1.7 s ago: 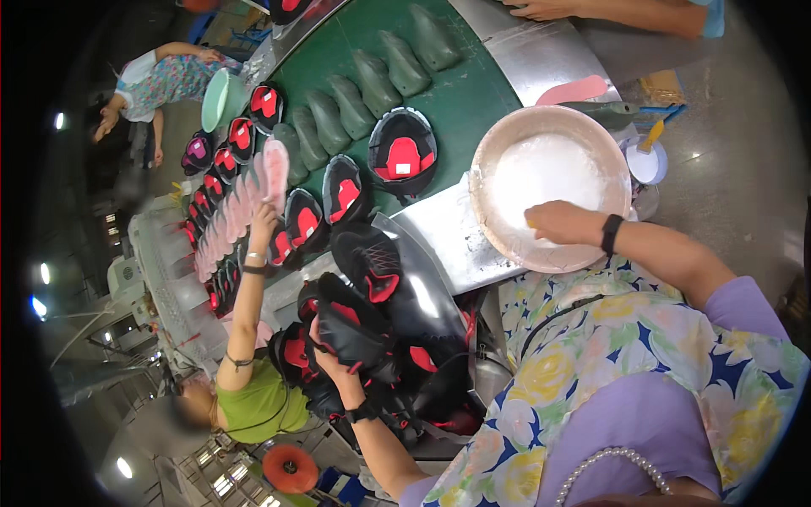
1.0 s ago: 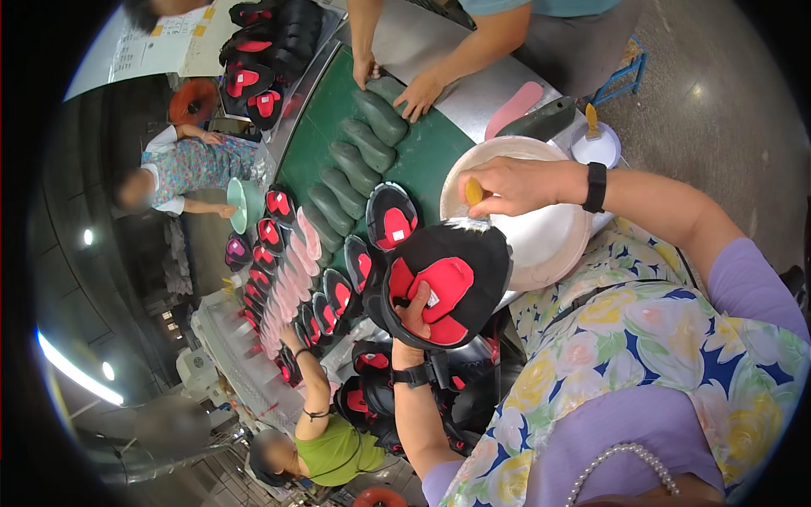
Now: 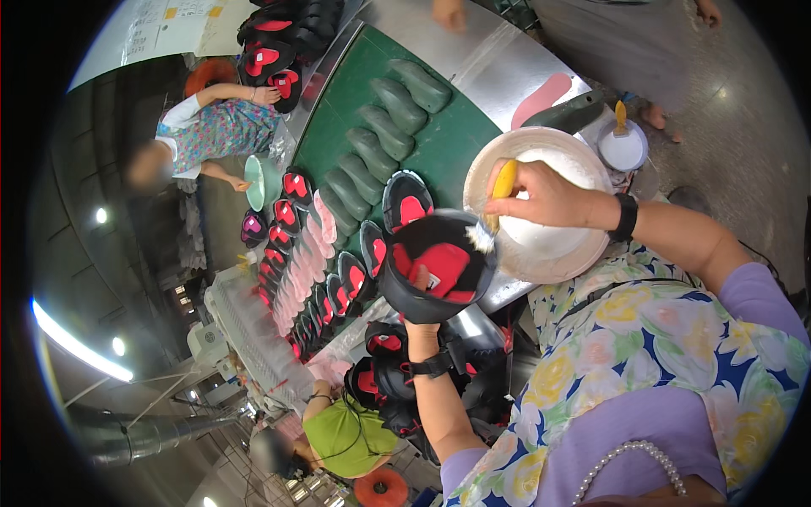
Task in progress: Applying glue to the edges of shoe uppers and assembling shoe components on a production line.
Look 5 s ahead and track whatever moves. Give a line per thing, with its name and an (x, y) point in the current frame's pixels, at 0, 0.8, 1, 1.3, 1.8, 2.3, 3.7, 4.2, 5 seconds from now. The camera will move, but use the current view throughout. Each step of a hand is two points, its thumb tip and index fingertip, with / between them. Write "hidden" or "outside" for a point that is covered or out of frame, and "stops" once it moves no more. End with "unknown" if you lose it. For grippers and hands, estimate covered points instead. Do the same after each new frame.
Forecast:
yellow-handled glue brush: (498, 199) (488, 220) (499, 207) (486, 230) (510, 254) (528, 186) (530, 216) (531, 171) (544, 163)
black shoe upper with red lining: (437, 266) (490, 280) (480, 282) (485, 287) (434, 267) (423, 252) (427, 169) stops
black shoe upper with red lining: (394, 297) (394, 297) (394, 297) (394, 297) hidden hidden (405, 315) (475, 279) (491, 231)
left hand: (423, 281)/(407, 266) (479, 287)/(476, 274) (464, 292)/(461, 280) (468, 281)/(462, 264) (427, 283)/(416, 268) (434, 278)/(420, 263) (397, 312)/(379, 299) (456, 273)/(442, 255) (464, 246)/(439, 227)
right hand: (488, 215)/(492, 203) (491, 235)/(491, 222) (504, 233)/(504, 220) (494, 242)/(490, 233) (512, 263)/(508, 249) (523, 201)/(526, 190) (532, 219)/(534, 212) (535, 190)/(533, 178) (533, 175)/(542, 165)

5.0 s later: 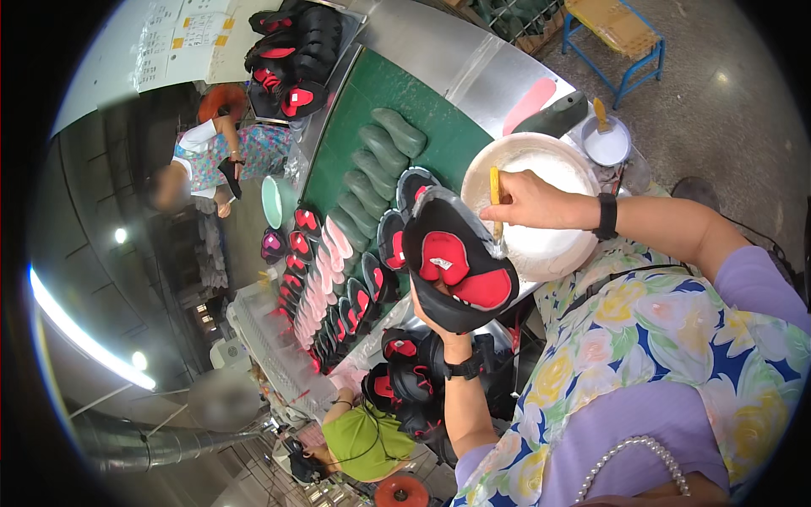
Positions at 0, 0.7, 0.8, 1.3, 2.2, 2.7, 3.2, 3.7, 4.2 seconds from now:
yellow-handled glue brush: (495, 203) (477, 216) (466, 243) (481, 205) (506, 250) (480, 192) (523, 165) (580, 175) (550, 179)
black shoe upper with red lining: (457, 262) (478, 282) (492, 288) (487, 266) (436, 256) (495, 261) (437, 230) (447, 162) (441, 176)
left hand: (435, 276)/(416, 260) (442, 287)/(437, 268) (454, 285)/(451, 265) (471, 292)/(472, 276) (429, 269)/(414, 262) (475, 261)/(467, 241) (440, 243)/(435, 233) (465, 180)/(453, 176) (476, 326)/(442, 314)
right hand: (482, 216)/(496, 203) (478, 236)/(473, 218) (471, 262)/(462, 246) (491, 222)/(487, 207) (508, 256)/(502, 241) (483, 205)/(481, 190) (520, 171)/(528, 161) (576, 180)/(578, 171) (548, 179)/(549, 172)

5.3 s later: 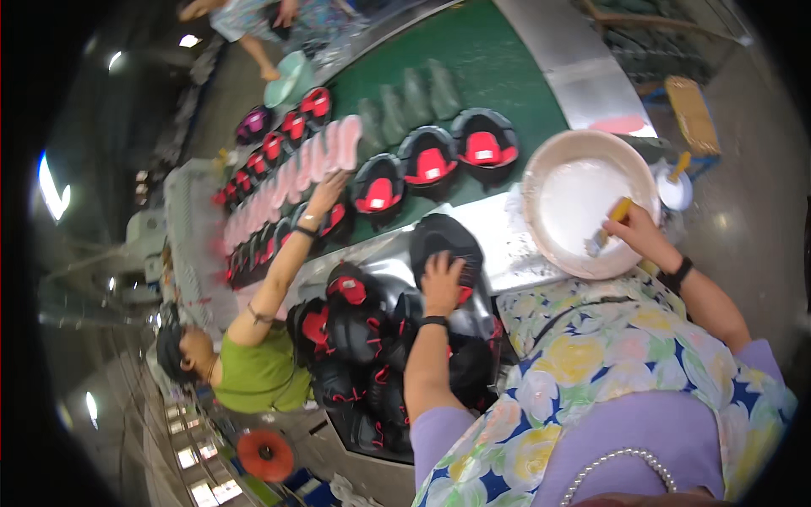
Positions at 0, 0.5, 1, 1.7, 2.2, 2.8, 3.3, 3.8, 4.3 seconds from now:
yellow-handled glue brush: (611, 223) (562, 187) (597, 176) (611, 149) (612, 167) (622, 210) (596, 172) (577, 180) (618, 176)
black shoe upper with red lining: (360, 332) (358, 304) (448, 270) (467, 206) (455, 195) (499, 267) (485, 262) (453, 272) (480, 251)
left hand: (454, 283)/(460, 259) (364, 310)/(351, 295) (413, 250)/(396, 231) (496, 205)/(475, 179) (508, 190)/(492, 158) (536, 239)/(529, 214) (513, 254)/(511, 229) (473, 263)/(469, 239) (508, 214)/(497, 190)
right hand: (606, 221)/(611, 218) (558, 195)/(563, 190) (591, 189)/(592, 178) (605, 157)/(608, 153) (611, 165)/(608, 172) (613, 215)/(615, 200) (599, 188)/(596, 175) (585, 194)/(581, 183) (612, 188)/(610, 178)

